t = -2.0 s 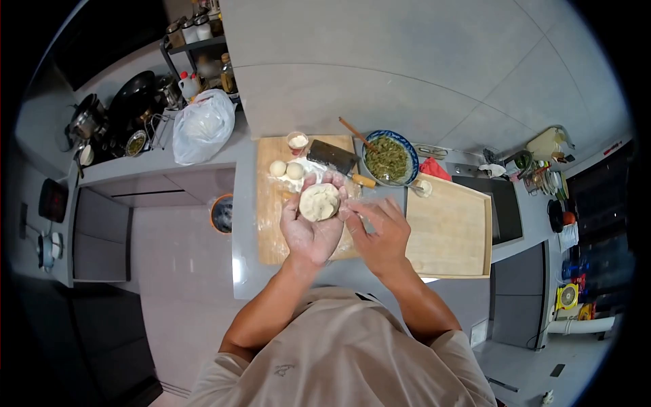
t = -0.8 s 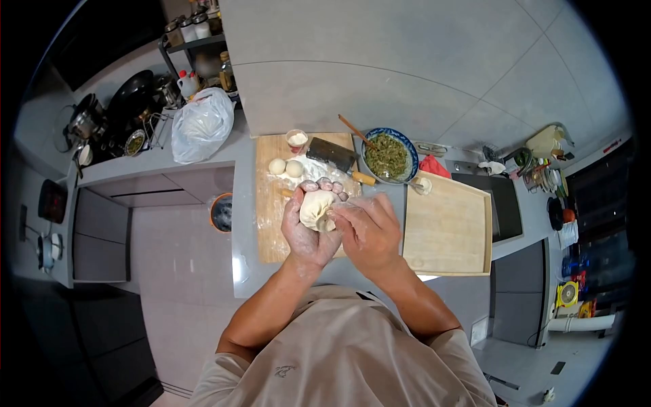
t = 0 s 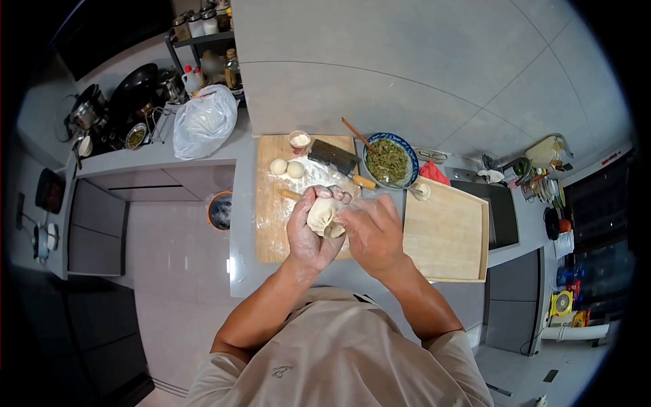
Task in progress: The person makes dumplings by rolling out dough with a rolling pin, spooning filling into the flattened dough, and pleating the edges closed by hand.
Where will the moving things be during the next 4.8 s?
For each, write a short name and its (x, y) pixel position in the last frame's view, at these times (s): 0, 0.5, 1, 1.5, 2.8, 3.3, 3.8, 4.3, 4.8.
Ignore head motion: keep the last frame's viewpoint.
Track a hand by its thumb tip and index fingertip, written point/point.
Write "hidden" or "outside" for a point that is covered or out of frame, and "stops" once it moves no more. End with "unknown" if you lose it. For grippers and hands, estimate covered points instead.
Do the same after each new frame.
pleated dumpling: (324, 217) (329, 220) (330, 223) (332, 227) (322, 214) (311, 220) (301, 203) (310, 192) (309, 200)
left hand: (307, 189)/(321, 196) (315, 189)/(326, 197) (319, 192)/(329, 199) (321, 198)/(335, 200) (291, 200)/(315, 193) (294, 208)/(311, 205) (287, 195)/(299, 192) (298, 187)/(309, 183) (299, 189)/(310, 188)
right hand: (340, 219)/(343, 210) (343, 222)/(340, 210) (345, 226)/(339, 214) (353, 229)/(340, 224) (327, 235)/(331, 224) (337, 218)/(339, 213) (331, 193)/(332, 191) (321, 196)/(315, 189) (320, 199)/(315, 193)

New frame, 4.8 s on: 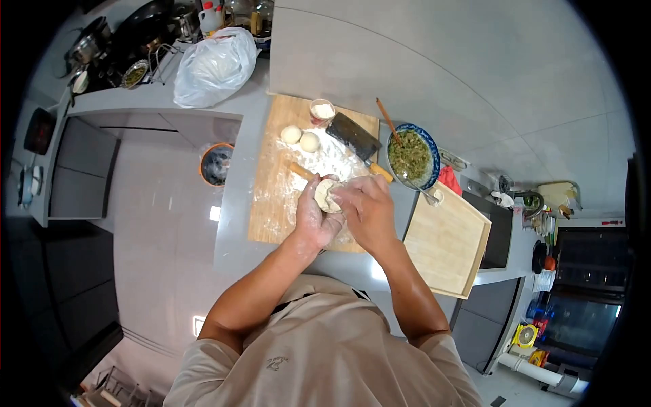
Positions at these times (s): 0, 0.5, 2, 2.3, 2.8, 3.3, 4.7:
pleated dumpling: (328, 195) (310, 192) (324, 199) (327, 199) (329, 200) (334, 202) (344, 216)
left hand: (317, 176)/(331, 179) (295, 178)/(309, 176) (314, 179)/(326, 181) (310, 179)/(327, 180) (307, 183)/(327, 181) (315, 185)/(337, 178) (313, 183)/(337, 198)
right hand: (343, 199)/(339, 192) (346, 190)/(348, 183) (332, 204)/(338, 193) (334, 218)/(338, 209) (336, 222)/(338, 212) (344, 223)/(341, 214) (357, 231)/(365, 228)

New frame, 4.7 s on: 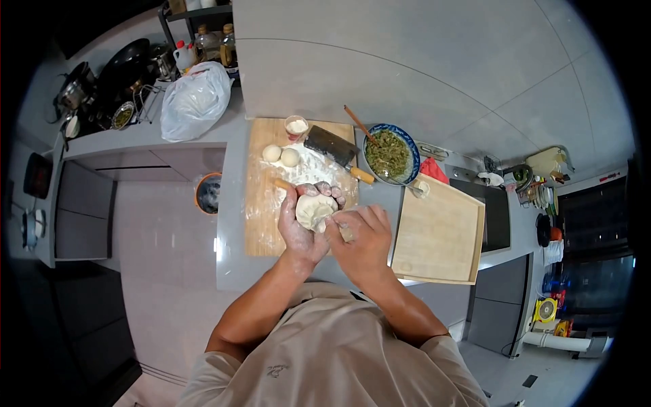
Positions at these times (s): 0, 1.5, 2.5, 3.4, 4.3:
pleated dumpling: (316, 211) (328, 196) (388, 212) (417, 209) (418, 212)
left hand: (285, 186)/(307, 195) (301, 192)/(300, 180) (357, 202)/(362, 197) (411, 203)/(408, 200) (341, 208)/(341, 197)
right hand: (331, 223)/(337, 218) (324, 210)/(323, 189) (382, 218)/(390, 201) (417, 216)/(426, 200) (362, 225)/(361, 216)

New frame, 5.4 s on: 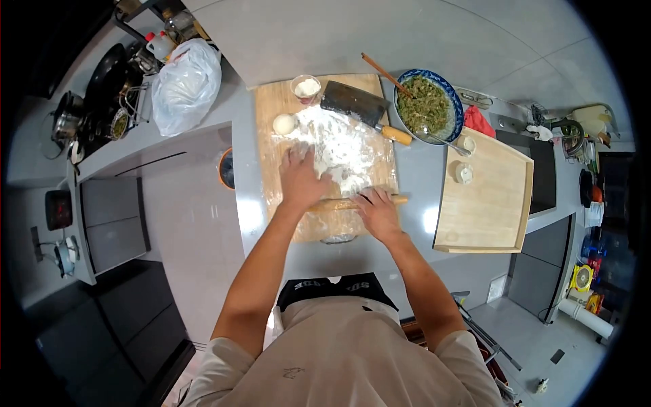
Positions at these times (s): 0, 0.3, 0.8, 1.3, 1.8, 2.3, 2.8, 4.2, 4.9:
wooden rolling pin: (355, 202) (358, 203) (351, 208) (329, 194) (323, 177) (331, 210) (331, 209) (323, 188) (330, 208)
left hand: (325, 174)/(311, 147) (338, 151)/(312, 130) (313, 181)/(304, 177) (302, 181)/(279, 165) (297, 162)/(274, 147) (300, 202)/(290, 189) (307, 207)/(279, 191) (297, 169)/(271, 154) (310, 206)/(295, 187)
right hand: (359, 211)/(355, 198) (359, 210)/(354, 196) (362, 217)/(360, 205) (340, 196)/(349, 174) (334, 157)/(345, 131) (361, 219)/(356, 201) (344, 215)/(360, 187) (336, 169)/(354, 140) (356, 215)/(355, 197)

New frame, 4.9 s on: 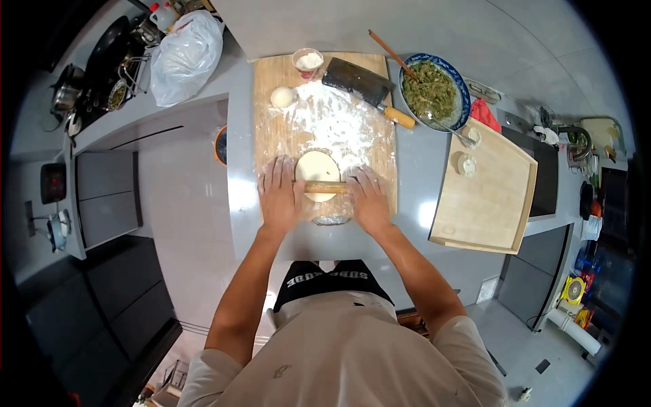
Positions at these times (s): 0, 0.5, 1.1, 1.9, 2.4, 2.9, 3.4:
wooden rolling pin: (324, 187) (329, 209) (312, 166) (313, 170) (323, 201) (310, 159) (328, 145)
left hand: (303, 183)/(288, 161) (299, 188)/(289, 187) (286, 149)/(264, 129) (292, 161)/(272, 138) (294, 174)/(284, 174) (282, 130)/(261, 113) (266, 178)/(258, 160)
right hand: (350, 197)/(351, 178) (354, 214)/(350, 201) (332, 151)/(351, 123) (326, 157)/(345, 127) (351, 205)/(347, 193) (328, 131)/(347, 104) (359, 169)/(363, 157)

